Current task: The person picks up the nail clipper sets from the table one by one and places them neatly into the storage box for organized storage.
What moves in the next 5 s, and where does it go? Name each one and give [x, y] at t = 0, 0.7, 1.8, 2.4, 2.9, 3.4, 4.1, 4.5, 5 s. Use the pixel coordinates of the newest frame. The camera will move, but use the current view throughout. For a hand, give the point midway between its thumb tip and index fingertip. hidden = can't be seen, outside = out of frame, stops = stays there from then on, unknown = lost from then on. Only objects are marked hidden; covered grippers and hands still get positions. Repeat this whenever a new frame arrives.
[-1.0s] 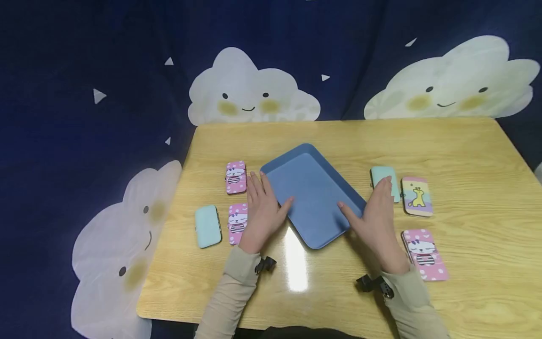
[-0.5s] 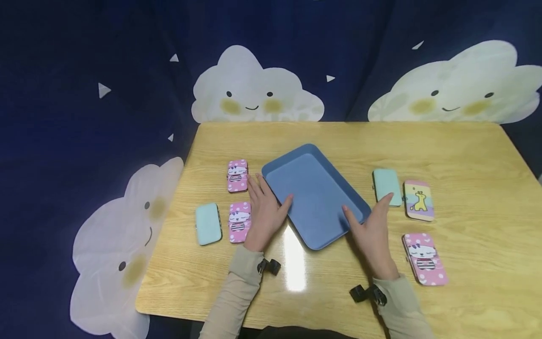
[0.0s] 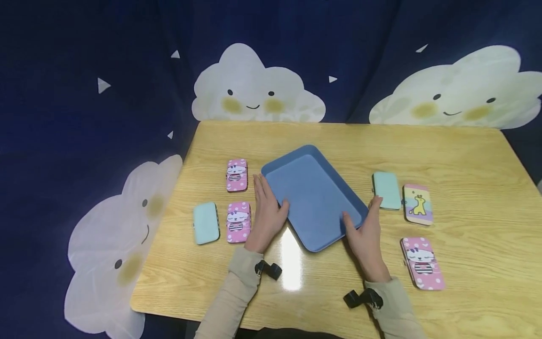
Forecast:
left hand: [275, 187] [275, 188] [267, 187] [262, 184] [264, 187] [264, 194] [261, 204] [261, 217] [259, 221]
right hand: [366, 204] [367, 209] [368, 213] [363, 217] [369, 210] [376, 199] [375, 180] [368, 179] [365, 182]

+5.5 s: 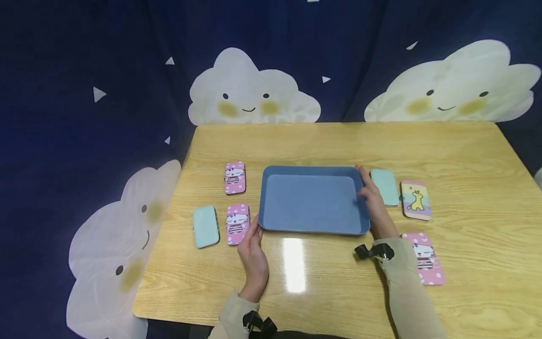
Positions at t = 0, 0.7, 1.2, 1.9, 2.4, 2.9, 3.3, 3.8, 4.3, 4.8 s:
left hand: [258, 222] [256, 221] [248, 216] [233, 220] [238, 226] [242, 223] [241, 221] [239, 219] [238, 217] [237, 213]

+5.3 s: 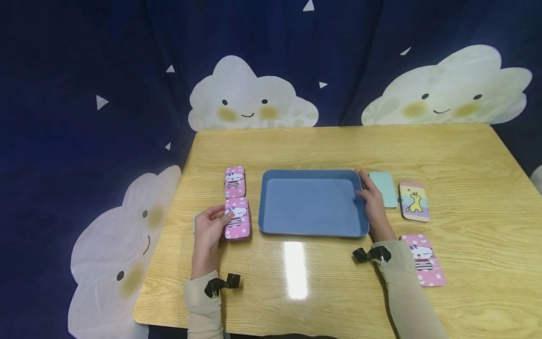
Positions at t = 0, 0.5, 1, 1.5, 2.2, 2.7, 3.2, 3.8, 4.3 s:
pink cartoon nail clipper case: [237, 218] [241, 214] [251, 210] [261, 207] [270, 204] [276, 201] [287, 201] [294, 202] [298, 202]
left hand: [232, 210] [236, 205] [246, 201] [256, 197] [264, 194] [271, 191] [281, 192] [288, 193] [293, 192]

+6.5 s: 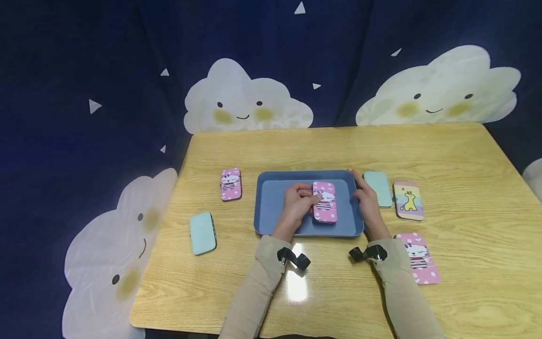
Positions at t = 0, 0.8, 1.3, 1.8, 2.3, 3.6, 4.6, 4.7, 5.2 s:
left hand: [320, 192] [326, 193] [326, 196] [325, 194] [324, 193] [318, 192] [310, 189] [308, 189] [298, 187]

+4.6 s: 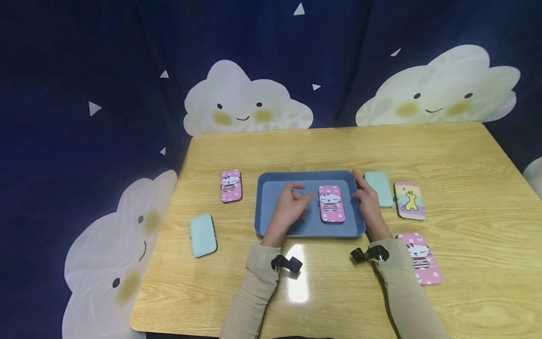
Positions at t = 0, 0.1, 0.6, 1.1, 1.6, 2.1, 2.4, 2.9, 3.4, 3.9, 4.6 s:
left hand: [310, 190] [309, 189] [298, 187] [288, 190] [281, 189] [271, 188] [261, 187] [252, 188] [241, 189] [235, 190] [235, 183]

